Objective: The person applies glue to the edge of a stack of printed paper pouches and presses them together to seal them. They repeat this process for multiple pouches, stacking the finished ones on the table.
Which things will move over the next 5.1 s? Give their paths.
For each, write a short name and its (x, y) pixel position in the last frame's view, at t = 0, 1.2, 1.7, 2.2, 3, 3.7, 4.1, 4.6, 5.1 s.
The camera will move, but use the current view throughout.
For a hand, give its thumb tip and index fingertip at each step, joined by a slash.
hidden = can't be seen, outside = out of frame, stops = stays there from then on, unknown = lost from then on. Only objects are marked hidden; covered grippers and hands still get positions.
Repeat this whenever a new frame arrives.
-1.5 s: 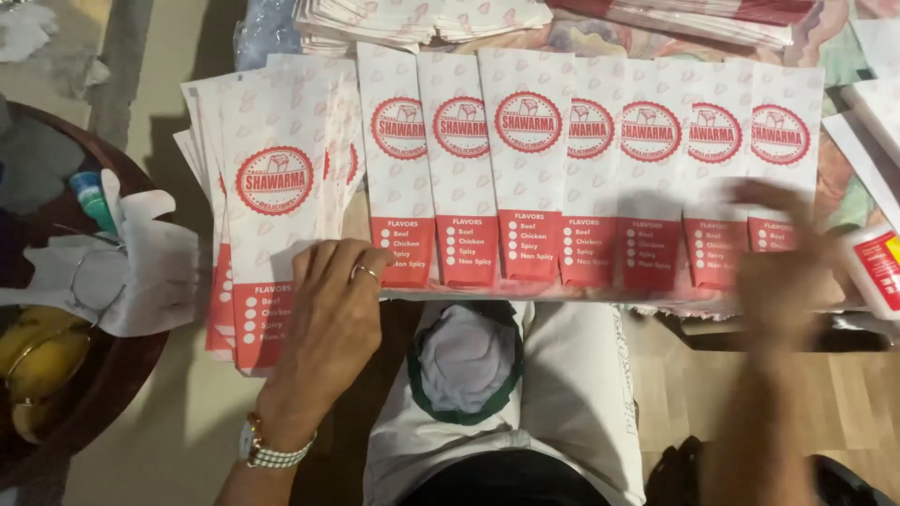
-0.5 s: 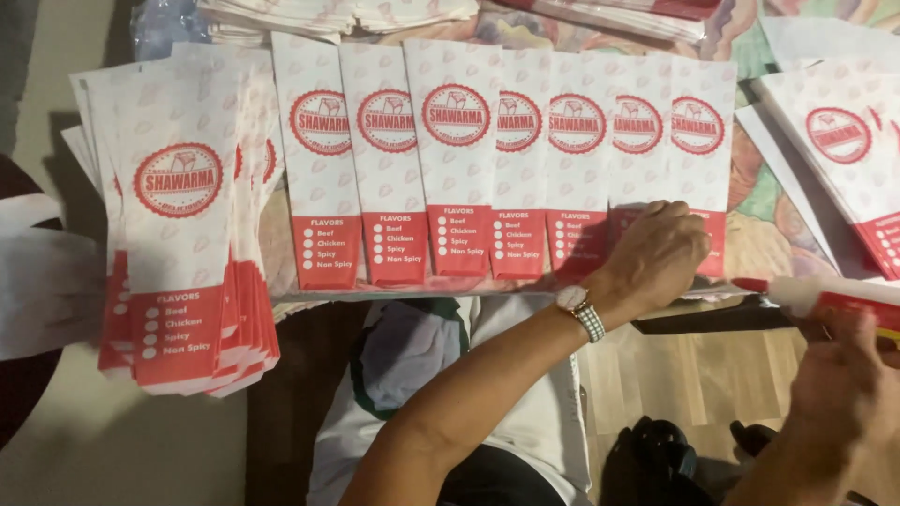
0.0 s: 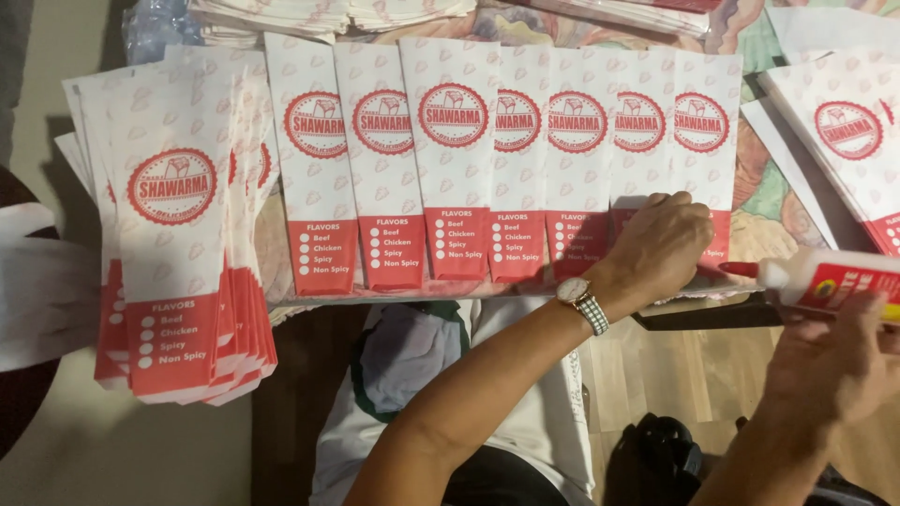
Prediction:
white glue bottle with red cap: (841, 285) (834, 311) (820, 296) (817, 306) (833, 322) (739, 301) (794, 317) (744, 299) (781, 309)
left hand: (675, 237)/(679, 263) (686, 241)/(681, 260) (674, 235)/(681, 260) (671, 236)/(683, 258) (637, 241)/(647, 260) (610, 270)/(623, 276) (639, 266)/(620, 277) (607, 247)/(614, 274) (604, 246)/(600, 250)
right hand: (877, 290)/(877, 282) (845, 311)/(857, 304) (812, 289)/(827, 294) (809, 298)/(829, 304) (842, 324)/(837, 310) (731, 306)/(782, 311) (782, 312)/(813, 309) (741, 299)/(782, 307) (777, 312)/(792, 305)

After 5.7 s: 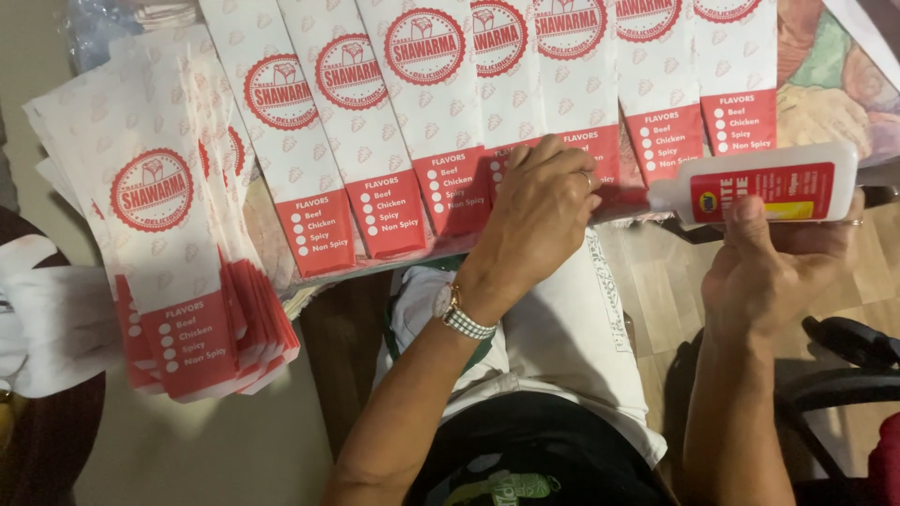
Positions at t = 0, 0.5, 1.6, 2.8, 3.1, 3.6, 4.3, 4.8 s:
white glue bottle with red cap: (752, 188) (704, 196) (707, 198) (641, 196) (606, 204) (646, 202) (604, 201) (687, 193)
left hand: (598, 194)/(579, 211) (559, 217)/(588, 195) (558, 190)/(596, 180) (512, 229)/(516, 197) (500, 233)/(511, 205) (508, 202)/(519, 201) (483, 204)/(511, 198) (451, 193)/(467, 179)
right hand: (742, 196)/(805, 174) (695, 211)/(759, 189) (701, 209)/(756, 195) (632, 214)/(691, 191) (598, 221)/(655, 193) (643, 215)/(702, 190) (603, 216)/(652, 199) (675, 199)/(722, 176)

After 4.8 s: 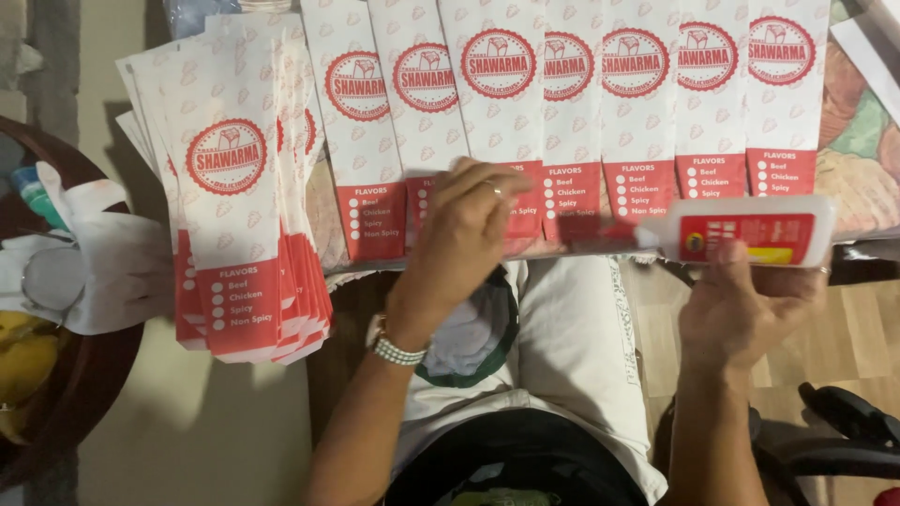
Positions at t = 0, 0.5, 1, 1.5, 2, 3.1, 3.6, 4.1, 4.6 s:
white glue bottle with red cap: (734, 233) (606, 218) (617, 224) (562, 226) (608, 228) (484, 238) (511, 235) (380, 233) (267, 246)
left hand: (514, 202)/(533, 190) (497, 241)/(506, 219) (509, 238)/(506, 221) (476, 218)/(503, 216) (440, 212)/(443, 208) (435, 246)/(432, 231) (403, 234)/(430, 224) (357, 249)/(360, 239) (356, 267)/(355, 241)
right hand: (722, 237)/(770, 222) (609, 230)/(659, 223) (633, 237)/(681, 223) (578, 237)/(623, 217) (632, 232)/(673, 206) (528, 245)/(584, 214) (560, 238)/(611, 209) (455, 232)/(503, 191) (393, 249)/(431, 209)

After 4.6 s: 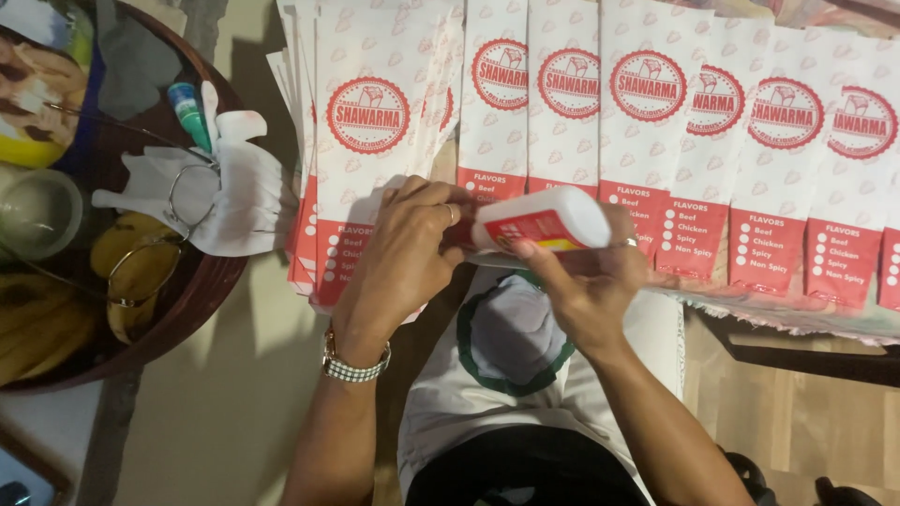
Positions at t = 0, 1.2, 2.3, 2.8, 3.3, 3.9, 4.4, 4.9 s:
white glue bottle with red cap: (537, 225) (560, 234) outside stops
red and white shawarma pouch: outside outside (899, 180) outside outside outside outside outside
left hand: (462, 255)/(467, 229) (446, 227)/(470, 227) (833, 285)/(891, 276) (847, 298)/(887, 287) (833, 286)/(843, 294) (846, 275)/(866, 290) (841, 258)/(889, 260) (846, 255)/(890, 245)
right hand: (516, 246)/(569, 217) (537, 248)/(597, 214) outside outside outside outside outside outside

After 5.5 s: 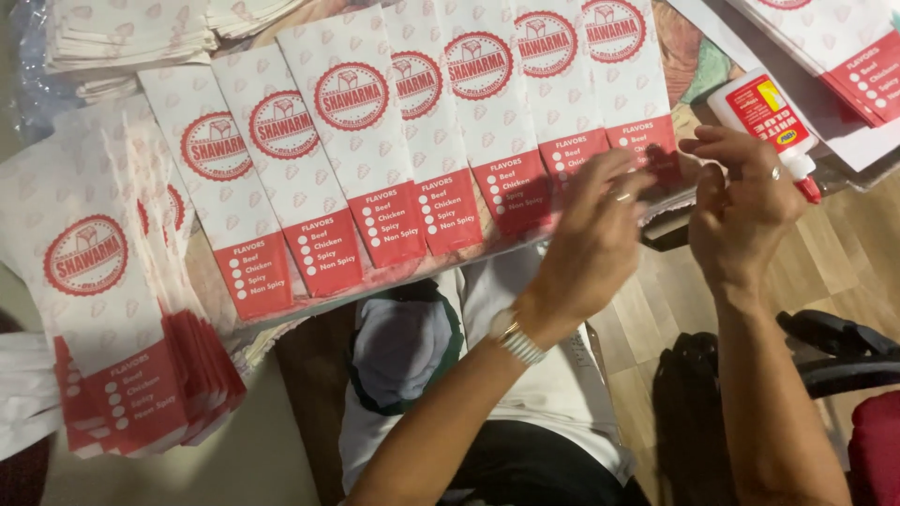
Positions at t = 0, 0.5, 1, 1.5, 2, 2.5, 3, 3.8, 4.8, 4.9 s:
left hand: (623, 197)/(640, 176) (576, 204)/(566, 209) (578, 211)/(567, 219) (563, 195)/(565, 218) (533, 212)/(550, 188) (555, 214)/(563, 172) (505, 235)/(508, 211) (500, 224)/(491, 235) (496, 226)/(491, 208) (485, 222)/(494, 209)
right hand: (710, 162)/(702, 148) (596, 208)/(600, 194) (604, 194)/(603, 194) (595, 191)/(609, 190) (597, 186)/(601, 176) (616, 177)/(602, 172) (531, 223)/(529, 215) (518, 214)/(530, 217) (531, 199)/(523, 197) (536, 197)/(528, 197)

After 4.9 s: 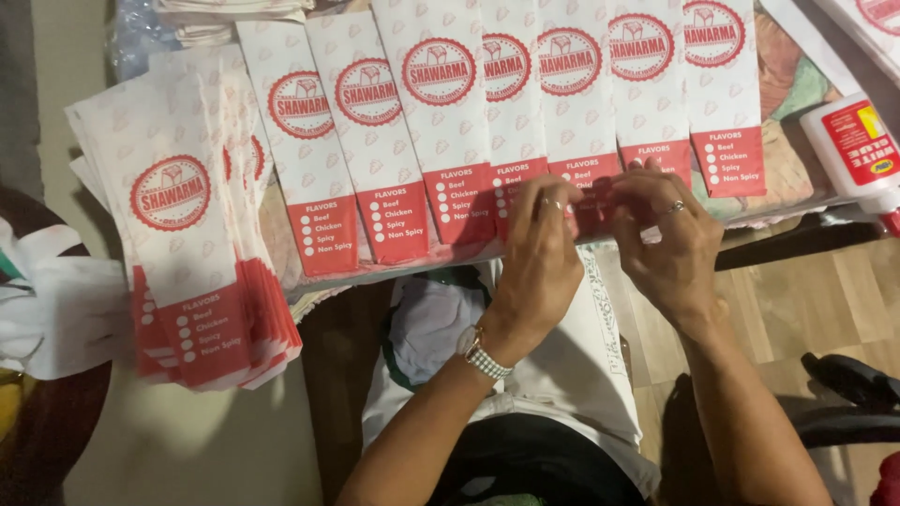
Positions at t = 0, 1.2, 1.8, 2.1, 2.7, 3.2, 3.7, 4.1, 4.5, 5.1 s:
left hand: (565, 213)/(581, 200) (516, 230)/(500, 240) (511, 234)/(490, 213) (528, 224)/(500, 204) (506, 228)/(509, 209) (449, 251)/(444, 229) (452, 252)/(447, 242) (449, 239)/(441, 244) (449, 236)/(429, 228) (447, 226)/(425, 210)
right hand: (619, 195)/(614, 193) (542, 217)/(547, 222) (543, 217)/(550, 208) (545, 216)/(547, 208) (540, 211)/(536, 207) (496, 234)/(489, 217) (480, 237)/(478, 236) (479, 228)/(484, 231) (471, 228)/(479, 220) (478, 225)/(479, 212)

